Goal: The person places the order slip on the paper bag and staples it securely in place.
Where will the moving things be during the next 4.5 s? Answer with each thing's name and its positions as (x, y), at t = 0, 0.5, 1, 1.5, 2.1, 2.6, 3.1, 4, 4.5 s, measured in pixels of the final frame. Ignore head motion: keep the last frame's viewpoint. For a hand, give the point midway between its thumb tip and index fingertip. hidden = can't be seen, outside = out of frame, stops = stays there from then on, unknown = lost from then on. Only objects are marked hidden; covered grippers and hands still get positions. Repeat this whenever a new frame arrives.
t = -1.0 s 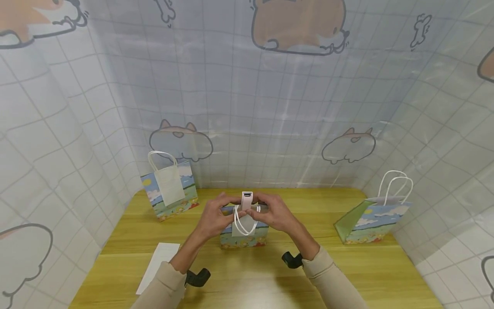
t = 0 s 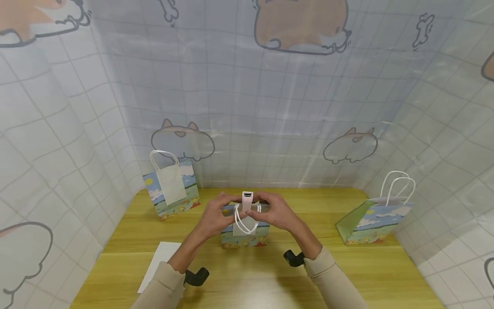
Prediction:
small pink stapler: (247, 201) (248, 201) (248, 200) (249, 199) (251, 198) (259, 191) (278, 186) (282, 212) (285, 222)
landscape-print paper bag with stapled slip: (245, 227) (245, 228) (245, 226) (246, 226) (246, 226) (246, 225) (241, 216) (226, 198) (223, 197)
left hand: (239, 209) (239, 209) (232, 210) (229, 212) (227, 216) (222, 223) (218, 217) (203, 201) (199, 201)
right hand: (241, 211) (241, 211) (240, 210) (242, 209) (243, 207) (251, 199) (269, 192) (276, 220) (278, 230)

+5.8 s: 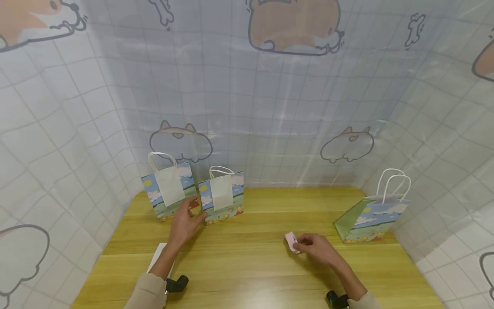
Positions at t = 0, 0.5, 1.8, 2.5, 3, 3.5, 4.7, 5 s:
left hand: (194, 206) (193, 207) (184, 224) (163, 243) (156, 251) (158, 252) stops
right hand: (289, 247) (293, 243) (311, 233) (350, 236) (382, 233) (392, 222) (381, 224) (381, 224)

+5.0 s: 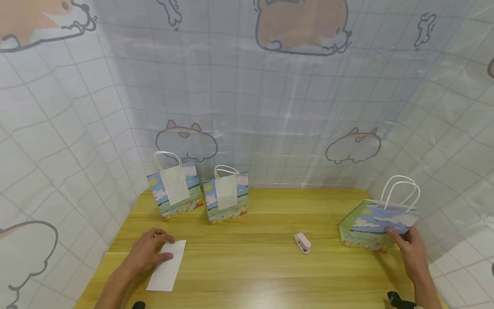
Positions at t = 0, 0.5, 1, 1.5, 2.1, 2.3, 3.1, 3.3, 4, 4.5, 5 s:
landscape-print paper bag: (378, 226) (379, 226) (378, 226) (376, 226) (366, 223) (365, 224) (364, 224) (365, 224) (357, 218) (345, 211) (329, 208)
white paper order slip: (167, 265) (171, 260) (172, 259) (172, 256) (172, 254) (172, 254) (172, 255) (173, 255) (174, 255) (179, 255) (183, 253)
left hand: (165, 252) (167, 248) (165, 245) (165, 243) (164, 236) (164, 236) (165, 236) (165, 237) (167, 237) (170, 236) (174, 235)
right hand: (387, 228) (389, 228) (388, 228) (388, 228) (382, 232) (380, 230) (380, 227) (381, 227) (375, 228) (359, 216) (342, 209)

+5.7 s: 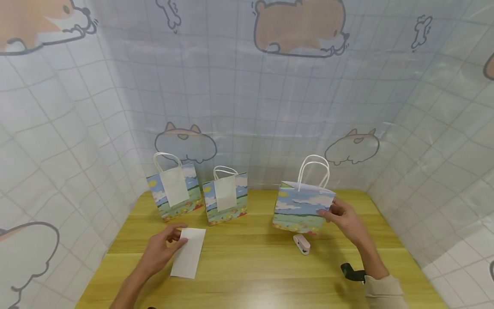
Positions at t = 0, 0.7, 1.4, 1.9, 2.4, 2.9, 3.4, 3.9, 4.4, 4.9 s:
landscape-print paper bag: (303, 209) (277, 218) (262, 227) (258, 230) stops
white paper order slip: (188, 252) (204, 242) (219, 243) (228, 240) (247, 239) (254, 236) (255, 229) stops
left hand: (179, 235) (193, 234) (204, 236) (213, 233) (230, 235) (241, 233) (242, 221) (243, 218) (243, 212) (246, 216)
right hand: (315, 209) (288, 214) (275, 224) (269, 224) (267, 225) (267, 225) (267, 226) (270, 230) (269, 217) (262, 218)

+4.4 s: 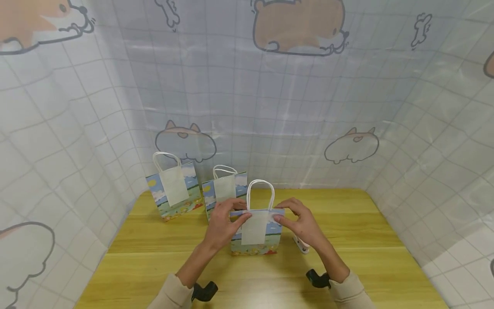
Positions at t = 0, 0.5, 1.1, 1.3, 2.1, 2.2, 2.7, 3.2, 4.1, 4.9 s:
right hand: (269, 216) (262, 217) (262, 216) (262, 216) (277, 211) (284, 210) (294, 221) (295, 237) (299, 239) (305, 244)

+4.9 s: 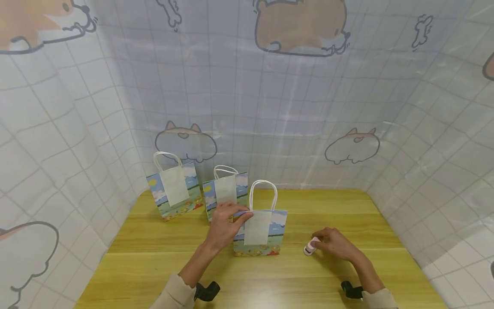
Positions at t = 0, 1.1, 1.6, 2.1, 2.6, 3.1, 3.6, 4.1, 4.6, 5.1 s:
small pink stapler: (312, 246) (312, 247) (307, 246) (305, 239) (301, 228) (298, 210) (287, 200) (276, 198) (271, 200) (266, 204)
right hand: (306, 242) (305, 245) (302, 245) (299, 239) (294, 228) (291, 210) (278, 202) (267, 198) (262, 202) (256, 207)

